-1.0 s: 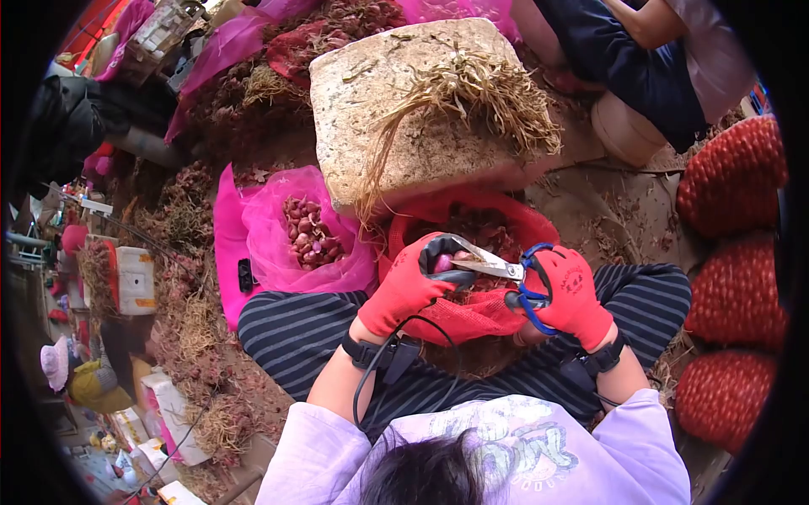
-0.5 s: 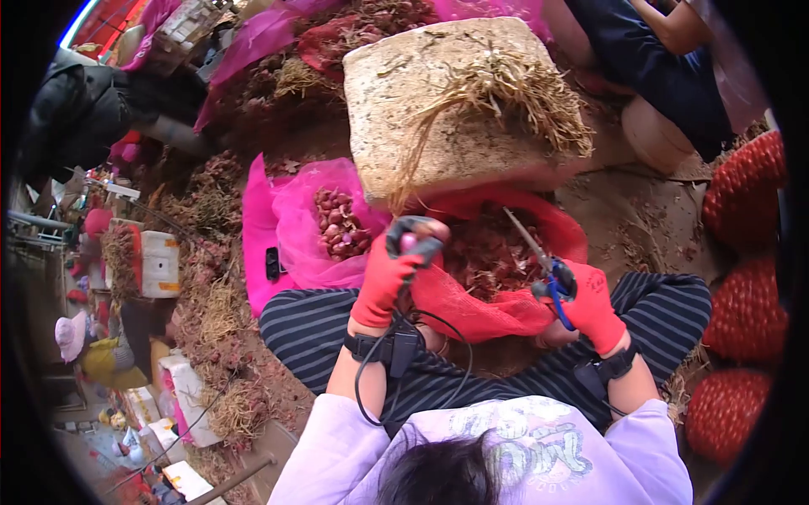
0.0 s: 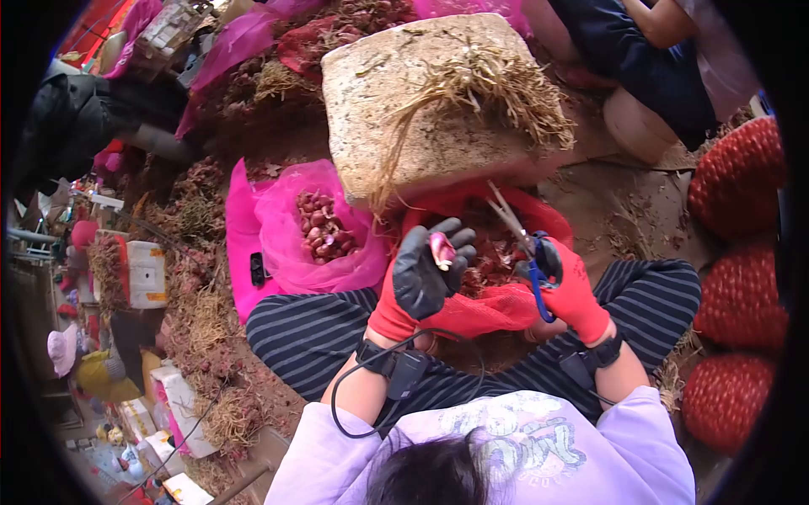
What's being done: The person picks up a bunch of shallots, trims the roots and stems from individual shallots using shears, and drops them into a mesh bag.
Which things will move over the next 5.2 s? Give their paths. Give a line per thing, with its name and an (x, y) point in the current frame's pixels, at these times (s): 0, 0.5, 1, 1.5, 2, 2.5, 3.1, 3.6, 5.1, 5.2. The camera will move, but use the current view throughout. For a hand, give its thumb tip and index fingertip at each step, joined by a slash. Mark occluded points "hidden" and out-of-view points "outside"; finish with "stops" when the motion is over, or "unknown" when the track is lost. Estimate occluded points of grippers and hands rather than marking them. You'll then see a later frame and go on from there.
blue-handled shears: (527, 244) (518, 246) (558, 218) (539, 223) (532, 229) (515, 249) (528, 234) (496, 258) (516, 232) (515, 236)
purple shallot: (441, 249) (499, 262) (501, 255) (487, 245) (474, 225) (450, 219) (470, 230) hidden (493, 243) (495, 247)
left hand: (414, 228)/(449, 222) (509, 250)/(516, 236) (505, 249)/(512, 240) (478, 241)/(488, 231) (482, 235)/(471, 208) (460, 228)/(444, 200) (476, 239)/(468, 210) (492, 270)/(487, 252) (499, 256)/(489, 227) (499, 259)/(492, 233)
right hand: (520, 275)/(527, 249) (506, 265)/(520, 240) (529, 248)/(529, 234) (520, 254)/(527, 229) (521, 257)/(537, 228) (515, 271)/(532, 248) (523, 259)/(530, 236) (507, 272)/(518, 238) (510, 252)/(519, 234) (510, 252)/(519, 235)

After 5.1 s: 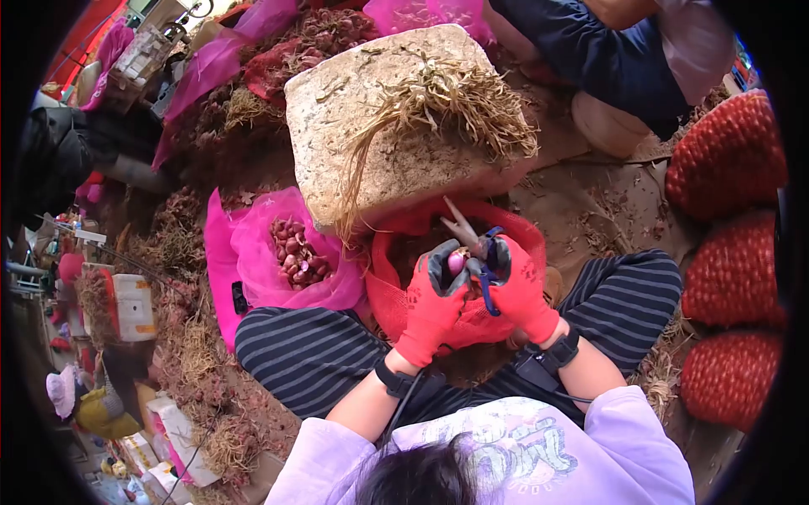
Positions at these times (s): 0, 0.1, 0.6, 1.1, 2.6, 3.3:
blue-handled shears: (479, 249) (479, 253) (507, 233) (480, 266) (485, 262) (509, 255)
purple shallot: (458, 261) (460, 265) (448, 258) (425, 244) (434, 252) (468, 270)
left hand: (465, 273)/(453, 245) (466, 276)/(456, 251) (441, 263)/(448, 242) (415, 255)/(428, 228) (437, 266)/(437, 233) (464, 273)/(469, 253)
right hand: (474, 269)/(483, 251) (476, 269)/(483, 252) (486, 255)/(489, 234) (474, 303)/(492, 256) (480, 289)/(498, 253) (483, 275)/(492, 258)

